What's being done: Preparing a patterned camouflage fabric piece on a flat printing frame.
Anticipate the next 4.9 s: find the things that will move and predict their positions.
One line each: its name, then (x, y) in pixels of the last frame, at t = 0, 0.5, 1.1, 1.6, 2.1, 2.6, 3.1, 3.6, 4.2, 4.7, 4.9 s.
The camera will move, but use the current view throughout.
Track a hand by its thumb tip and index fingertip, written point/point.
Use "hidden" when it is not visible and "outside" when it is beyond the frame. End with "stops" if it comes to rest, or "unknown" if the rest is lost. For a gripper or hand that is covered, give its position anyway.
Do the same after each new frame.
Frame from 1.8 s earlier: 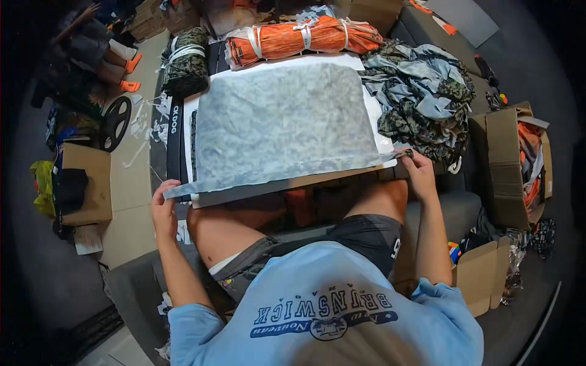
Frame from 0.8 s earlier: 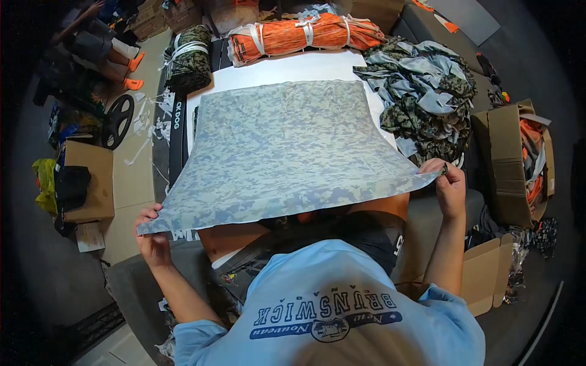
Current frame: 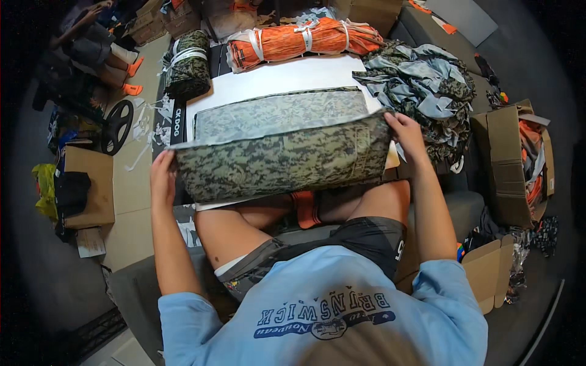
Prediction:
green camouflage fabric piece: (282, 156) (285, 137) (286, 138) (281, 144) (279, 144) (274, 126) (277, 102) (283, 131) (287, 145) (287, 138) (287, 138)
left hand: (168, 152)/(173, 149) (197, 111)/(198, 117) (227, 185)/(225, 178) (198, 195)/(198, 189) (195, 197)/(196, 194) (166, 146)/(167, 141) (161, 156)/(162, 150) (193, 183)/(193, 180) (198, 198)/(197, 194) (198, 171)/(197, 168) (208, 128)/(208, 124)
right hand: (389, 115)/(388, 124) (362, 93)/(367, 102) (364, 168)/(363, 157) (374, 167)/(373, 163) (374, 166)/(374, 163) (383, 101)/(383, 98) (392, 119)/(391, 116) (376, 156)/(377, 154) (380, 170)/(381, 168) (376, 120)/(377, 119) (366, 94)/(366, 91)

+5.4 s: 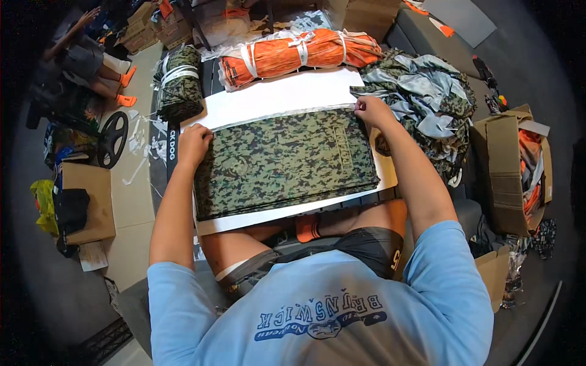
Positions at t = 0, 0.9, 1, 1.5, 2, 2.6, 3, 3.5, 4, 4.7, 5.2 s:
green camouflage fabric piece: hidden hidden hidden hidden hidden hidden hidden hidden hidden (469, 109) (490, 87)
left hand: (208, 138)/(208, 135) (211, 130)/(210, 129) (211, 130)/(210, 129) (208, 133)/(208, 133) (256, 152)/(249, 137) (236, 221)/(234, 213) (216, 228)/(216, 223) (250, 191)/(246, 180) (270, 183)/(254, 164) unknown
right hand: (361, 114)/(360, 112) (342, 108)/(344, 107) (343, 109)/(345, 107) (343, 110)/(342, 109) (292, 136)/(296, 114) (374, 188)/(373, 183) (378, 197)/(379, 194) (324, 184)/(324, 163) (362, 175)/(371, 154) (498, 86)/(496, 82) unknown

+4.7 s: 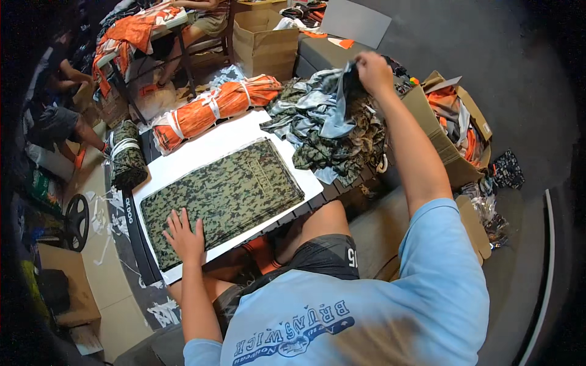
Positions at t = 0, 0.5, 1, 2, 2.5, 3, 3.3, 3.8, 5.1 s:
green camouflage fabric piece: (342, 96) (353, 68) (271, 64) (96, 112) (104, 111) (116, 104) (107, 94) (76, 163) (41, 139)
right hand: (360, 63)/(358, 61) outside outside outside/(135, 6) outside outside outside outside (64, 69)/(71, 80)

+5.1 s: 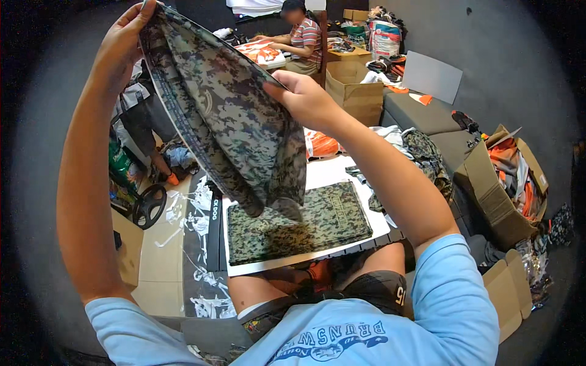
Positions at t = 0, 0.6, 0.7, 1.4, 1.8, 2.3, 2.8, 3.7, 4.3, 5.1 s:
green camouflage fabric piece: (233, 119) (231, 137) (236, 136) (250, 138) (256, 145) (266, 144) (271, 156) (290, 204) (296, 234) (297, 244)
left hand: (155, 3)/(164, 7) (112, 34)/(122, 34) (106, 44)/(116, 42) (114, 87)/(122, 85) (135, 105)/(143, 102) (152, 124)/(157, 122) (163, 119)/(169, 113) (174, 227)/(179, 225) (201, 272)/(205, 269) (193, 276)/(198, 272)
right hand: (260, 94)/(256, 100) (296, 98)/(296, 100) (304, 108)/(307, 110) (357, 67)/(352, 70) (346, 61)/(343, 62) (358, 82)/(355, 77) (350, 76)/(344, 70) (390, 191)/(388, 185) (386, 227)/(385, 227) (391, 228)/(390, 227)

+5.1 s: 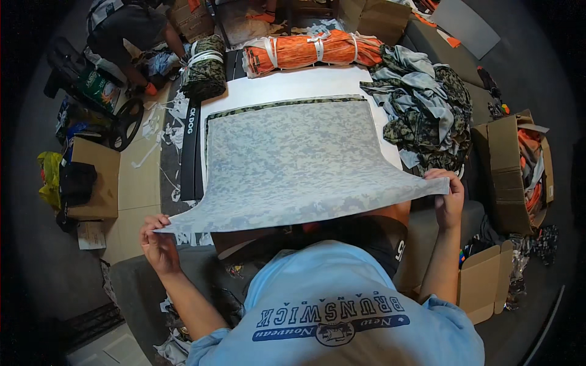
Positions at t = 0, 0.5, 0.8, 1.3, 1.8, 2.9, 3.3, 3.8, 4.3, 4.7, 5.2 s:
green camouflage fabric piece: (295, 169) (291, 148) (293, 148) (292, 141) (294, 142) stops
left hand: (149, 234)/(156, 227) (185, 130)/(187, 131) (205, 117)/(205, 120) (206, 109)/(206, 111) (206, 113)/(206, 115) (221, 196)/(220, 189) (209, 194)/(206, 191) (235, 194)/(240, 194) (240, 199)/(245, 198) (256, 192)/(263, 191) (257, 184)/(263, 185)
right hand: (438, 182)/(435, 178) (385, 112)/(381, 115) (369, 105)/(370, 111) (366, 96)/(368, 102) (368, 100)/(371, 102) (373, 178)/(373, 168) (387, 171)/(388, 170) (375, 172)/(368, 176) (371, 170)/(365, 177) (343, 181)/(335, 188) (332, 176)/(323, 182)

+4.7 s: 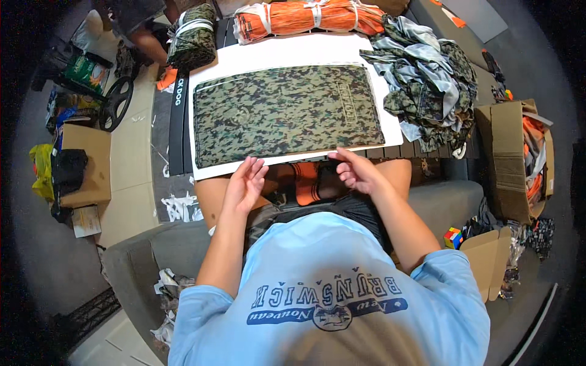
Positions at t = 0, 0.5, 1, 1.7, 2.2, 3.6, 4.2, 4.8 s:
green camouflage fabric piece: (287, 113) (288, 113) (286, 113) (283, 113) (284, 111) (283, 107) (282, 100) (284, 49)
left hand: (245, 161)/(254, 159) (246, 152)/(254, 153) (240, 157)/(248, 159) (253, 154)/(267, 157) (292, 136)/(306, 142) (230, 146)/(237, 144) (189, 144)/(197, 143) (150, 83)/(158, 83)
right hand: (341, 148)/(332, 156) (329, 142)/(319, 148) (328, 140)/(321, 147) (331, 131)/(323, 138) (329, 130)/(322, 140) (357, 121)/(353, 139) (377, 114)/(372, 129) (412, 59)/(407, 66)

